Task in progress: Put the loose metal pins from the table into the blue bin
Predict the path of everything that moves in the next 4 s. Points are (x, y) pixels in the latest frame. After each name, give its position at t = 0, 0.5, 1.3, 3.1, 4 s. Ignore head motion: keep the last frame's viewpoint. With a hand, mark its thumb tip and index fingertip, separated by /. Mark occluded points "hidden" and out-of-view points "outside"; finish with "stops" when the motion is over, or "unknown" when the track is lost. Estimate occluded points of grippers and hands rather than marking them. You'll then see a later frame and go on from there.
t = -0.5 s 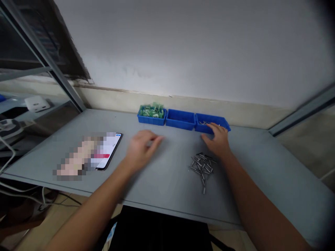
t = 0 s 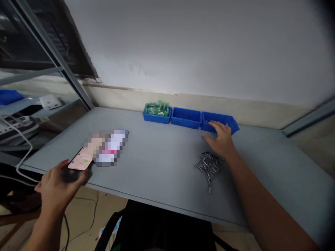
right hand: (205, 133)/(207, 124) (205, 134)/(206, 125) (210, 154)/(205, 153) (215, 153)/(211, 154) (211, 147)/(206, 147)

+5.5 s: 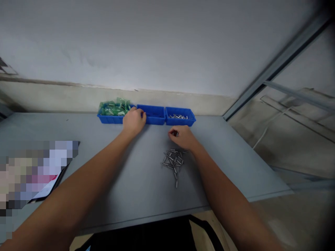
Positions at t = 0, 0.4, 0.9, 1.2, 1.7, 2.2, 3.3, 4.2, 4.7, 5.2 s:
small metal pin: hidden hidden hidden hidden hidden (155, 140) (179, 122) hidden hidden hidden
small metal pin: hidden hidden hidden hidden hidden hidden hidden (165, 143) (156, 137) (170, 119)
left hand: (145, 113)/(144, 115) (146, 130)/(141, 139) (149, 142)/(145, 147) (149, 143)/(146, 146) (149, 144)/(148, 146) (154, 144)/(154, 146) (149, 142)/(150, 139) (153, 146)/(153, 146) (154, 143)/(152, 150) (151, 141)/(150, 140)
right hand: (171, 135)/(169, 136) (177, 142)/(174, 143) (173, 150)/(173, 154) (177, 151)/(173, 152) (175, 149)/(172, 150) (157, 137)/(152, 136) (178, 127)/(176, 121) (165, 144)/(166, 147) (159, 135)/(155, 133) (173, 128)/(173, 115)

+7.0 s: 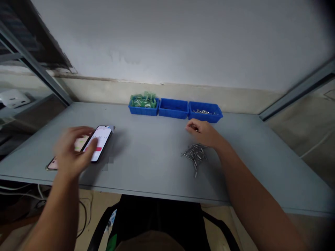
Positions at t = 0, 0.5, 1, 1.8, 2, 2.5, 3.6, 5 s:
small metal pin: hidden hidden hidden hidden hidden hidden (185, 153) (181, 120)
right hand: (187, 128)/(188, 131) (186, 129)/(186, 132) (187, 129)/(187, 131) (180, 129)/(183, 132) (181, 125)/(178, 124) (181, 131)/(176, 120) (203, 121)/(212, 108) (187, 128)/(184, 115)

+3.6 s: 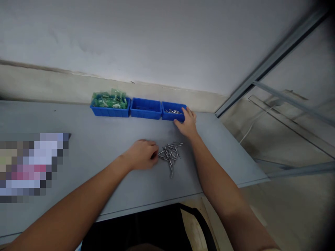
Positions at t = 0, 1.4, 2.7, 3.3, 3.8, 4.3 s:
small metal pin: (160, 155) (154, 121) hidden hidden hidden hidden
small metal pin: hidden hidden (162, 157) (157, 134) (151, 129) hidden
left hand: (155, 156)/(154, 157) (147, 131)/(145, 128) (160, 154)/(159, 157) (148, 135)/(150, 137) (146, 130)/(146, 133) (147, 136)/(149, 134)
right hand: (175, 120)/(182, 108) (161, 129)/(157, 116) (166, 125)/(163, 124) (163, 128)/(156, 124) (161, 135)/(149, 124) (180, 122)/(183, 108)

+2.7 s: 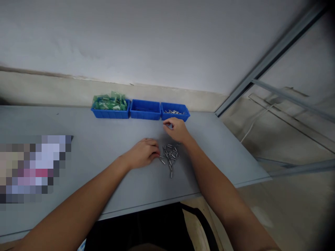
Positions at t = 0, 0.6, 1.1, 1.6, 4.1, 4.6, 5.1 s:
smartphone with pink chat screen: (7, 169) (7, 169) (7, 169) (7, 169) hidden hidden outside
small metal pin: (161, 158) (156, 134) (151, 130) hidden hidden hidden hidden
left hand: (159, 154)/(159, 157) (147, 136)/(149, 137) (145, 131)/(146, 134) (147, 137)/(149, 135) unknown
right hand: (165, 126)/(162, 124) (162, 128)/(155, 124) (160, 135)/(149, 125) (179, 122)/(182, 108) (166, 126)/(164, 123) stops

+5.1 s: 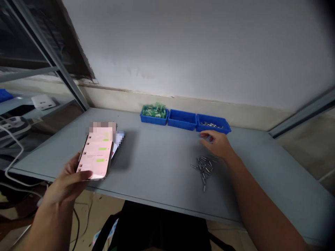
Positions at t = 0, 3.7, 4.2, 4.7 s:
smartphone with pink chat screen: (97, 153) hidden hidden (122, 171)
small metal pin: hidden hidden (229, 116) (223, 129)
right hand: (202, 139)/(199, 134) (198, 159)/(198, 160) (230, 114)/(229, 110) (222, 130)/(222, 126)

